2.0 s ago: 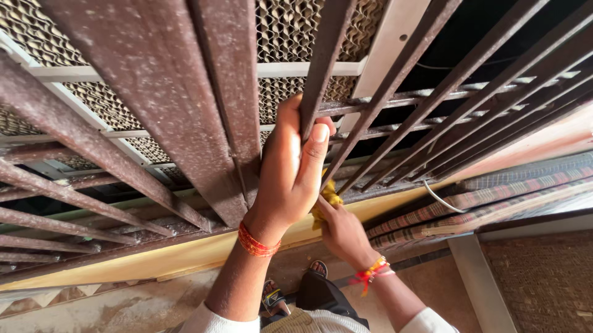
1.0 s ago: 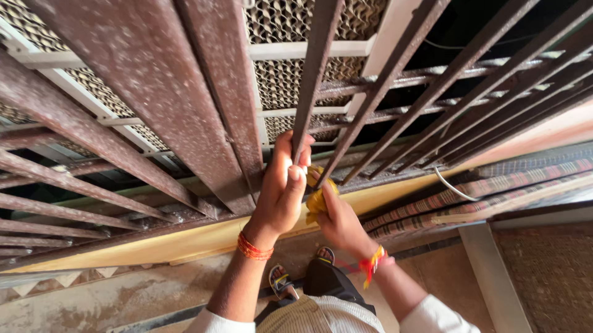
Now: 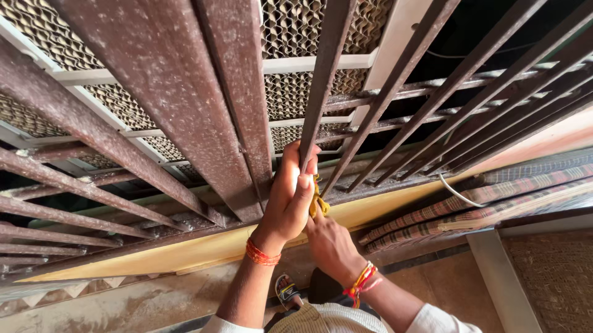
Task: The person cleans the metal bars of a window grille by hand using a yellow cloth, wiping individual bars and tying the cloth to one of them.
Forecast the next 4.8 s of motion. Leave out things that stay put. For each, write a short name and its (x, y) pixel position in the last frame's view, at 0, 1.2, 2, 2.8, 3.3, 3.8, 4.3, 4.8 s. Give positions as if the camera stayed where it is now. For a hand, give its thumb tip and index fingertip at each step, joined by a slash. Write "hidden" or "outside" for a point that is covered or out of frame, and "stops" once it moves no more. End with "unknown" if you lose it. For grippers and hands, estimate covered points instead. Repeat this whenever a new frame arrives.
yellow cloth: (318, 201) (389, 227) (430, 96) (405, 116) (425, 119) (356, 123) (378, 84) (337, 155)
left hand: (307, 177)/(316, 148) (383, 232)/(367, 206) (399, 171)/(381, 131) (371, 190)/(361, 165) (347, 179)/(288, 125) (338, 200)/(303, 117) (344, 197)/(314, 109) (317, 195)/(298, 169)
right hand: (314, 231)/(309, 219) (369, 227)/(380, 211) (437, 120)/(421, 56) (401, 123)/(421, 73) (407, 137)/(417, 103) (350, 151)/(355, 68) (362, 113)/(397, 9) (371, 207)/(384, 170)

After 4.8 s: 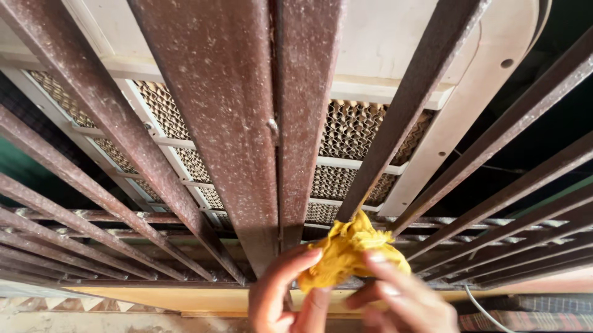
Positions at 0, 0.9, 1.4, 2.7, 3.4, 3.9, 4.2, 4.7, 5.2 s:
yellow cloth: (350, 252) (371, 190) (354, 201) (336, 232) (333, 248) (338, 248) (323, 262) (317, 263) (318, 268)
left hand: (328, 280)/(316, 254) (392, 315)/(343, 178) (360, 265)/(337, 199) (361, 306)/(334, 224) outside/(341, 244) outside/(341, 242) (339, 323)/(331, 256) (329, 320)/(325, 259) (333, 321)/(323, 264)
right hand: (371, 307)/(387, 277) (365, 233)/(374, 184) (354, 255)/(369, 214) (340, 291)/(357, 231) (335, 300)/(348, 248) (331, 297)/(344, 245) (309, 297)/(327, 253) (301, 305)/(320, 257) (300, 310)/(320, 262)

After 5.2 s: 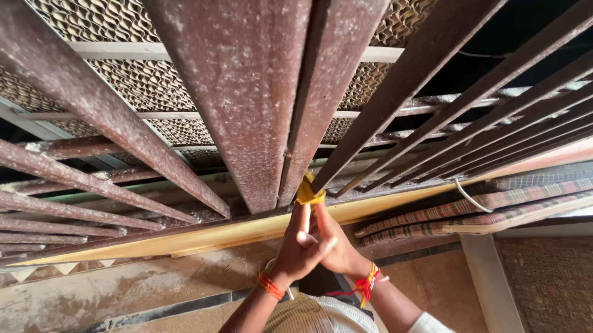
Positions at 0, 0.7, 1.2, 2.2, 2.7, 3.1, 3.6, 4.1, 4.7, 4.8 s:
yellow cloth: (309, 192) (308, 193) (307, 189) (284, 213) (287, 214) (287, 213) (334, 223) (323, 202) (314, 201) (315, 204)
left hand: (334, 240)/(313, 188) (330, 230)/(317, 199) (329, 227)/(314, 186) (292, 246)/(281, 223) (297, 250)/(286, 227) (296, 249)/(284, 226) (325, 251)/(319, 218) (325, 246)/(299, 207) (321, 246)/(293, 200) (320, 246)/(292, 199)
right hand: (297, 237)/(309, 186) (298, 230)/(303, 208) (296, 226)/(301, 191) (287, 243)/(293, 198) (291, 241)/(295, 203) (297, 235)/(297, 209) (334, 236)/(329, 234) (314, 220)/(311, 207) (326, 223)/(322, 217) (325, 223)/(324, 216)

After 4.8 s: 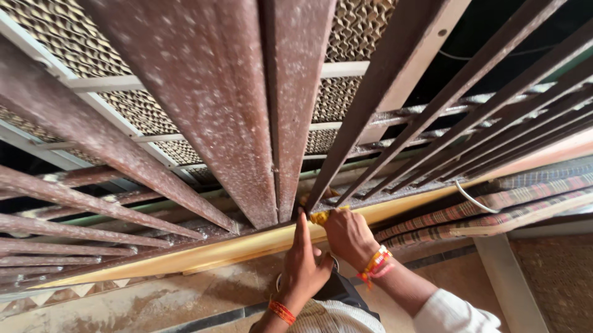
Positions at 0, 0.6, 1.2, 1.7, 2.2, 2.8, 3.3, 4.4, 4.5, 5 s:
yellow cloth: (322, 215) (324, 226) (365, 219) (330, 213) (361, 201) (382, 194) (400, 189) (360, 199) (375, 198) (374, 197)
left hand: (329, 257)/(298, 211) (324, 259)/(296, 210) (316, 255)/(301, 211) (316, 257)/(304, 210) (318, 257)/(301, 213) (324, 207)/(313, 186) (312, 205)/(311, 198) (310, 204)/(307, 197) stops
right hand: (333, 233)/(331, 227) (339, 237)/(334, 222) (375, 229)/(377, 216) (326, 236)/(329, 212) (345, 226)/(356, 208) (351, 224)/(363, 209) (386, 211)/(392, 199) (367, 221)/(360, 204) (385, 215)/(384, 208) (374, 225)/(373, 201)

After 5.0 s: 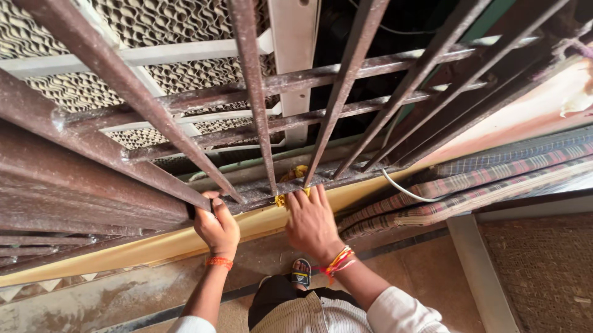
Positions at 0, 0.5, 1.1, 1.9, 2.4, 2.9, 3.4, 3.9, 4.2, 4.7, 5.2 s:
yellow cloth: (293, 189) (293, 189) (289, 191) (325, 183) (354, 181) (345, 175) (346, 173) (344, 170) (351, 153) (334, 226) (347, 196)
left hand: (218, 200)/(216, 193) (213, 200)/(212, 195) (213, 201)/(212, 195) (301, 225)/(311, 198) (327, 225)/(339, 181) (324, 215)/(332, 179) (324, 219)/(333, 180) (322, 217)/(332, 176) (333, 181)/(340, 156) (323, 230)/(339, 215) (325, 214)/(327, 212)
right hand: (291, 218)/(292, 193) (298, 215)/(302, 201) (294, 216)/(297, 198) (328, 202)/(325, 180) (347, 222)/(347, 183) (341, 220)/(344, 182) (335, 225)/(345, 181) (335, 222)/(344, 179) (339, 201)/(344, 180) (340, 238)/(347, 212) (347, 212)/(350, 204)

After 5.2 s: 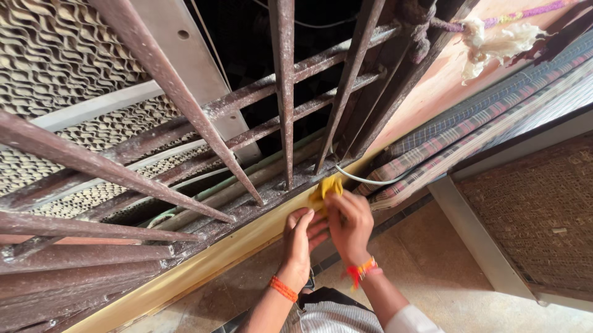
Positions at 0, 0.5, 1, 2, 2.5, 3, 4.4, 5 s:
yellow cloth: (327, 191) (321, 165) (328, 180) (326, 171) (331, 167) (349, 169) (336, 170) (331, 185)
left hand: (312, 214)/(313, 211) (298, 228)/(296, 221) (289, 244)/(287, 237) (288, 183)/(291, 180) (286, 180)/(285, 179) (291, 178)/(287, 185) (296, 179)/(291, 185) (299, 183)/(290, 185)
right hand: (331, 205)/(332, 197) (323, 195)/(322, 178) (325, 198)/(324, 178) (331, 187)/(336, 177) (327, 180)/(332, 171) (348, 181)/(339, 167) (344, 206)/(333, 163) (338, 199)/(332, 172)

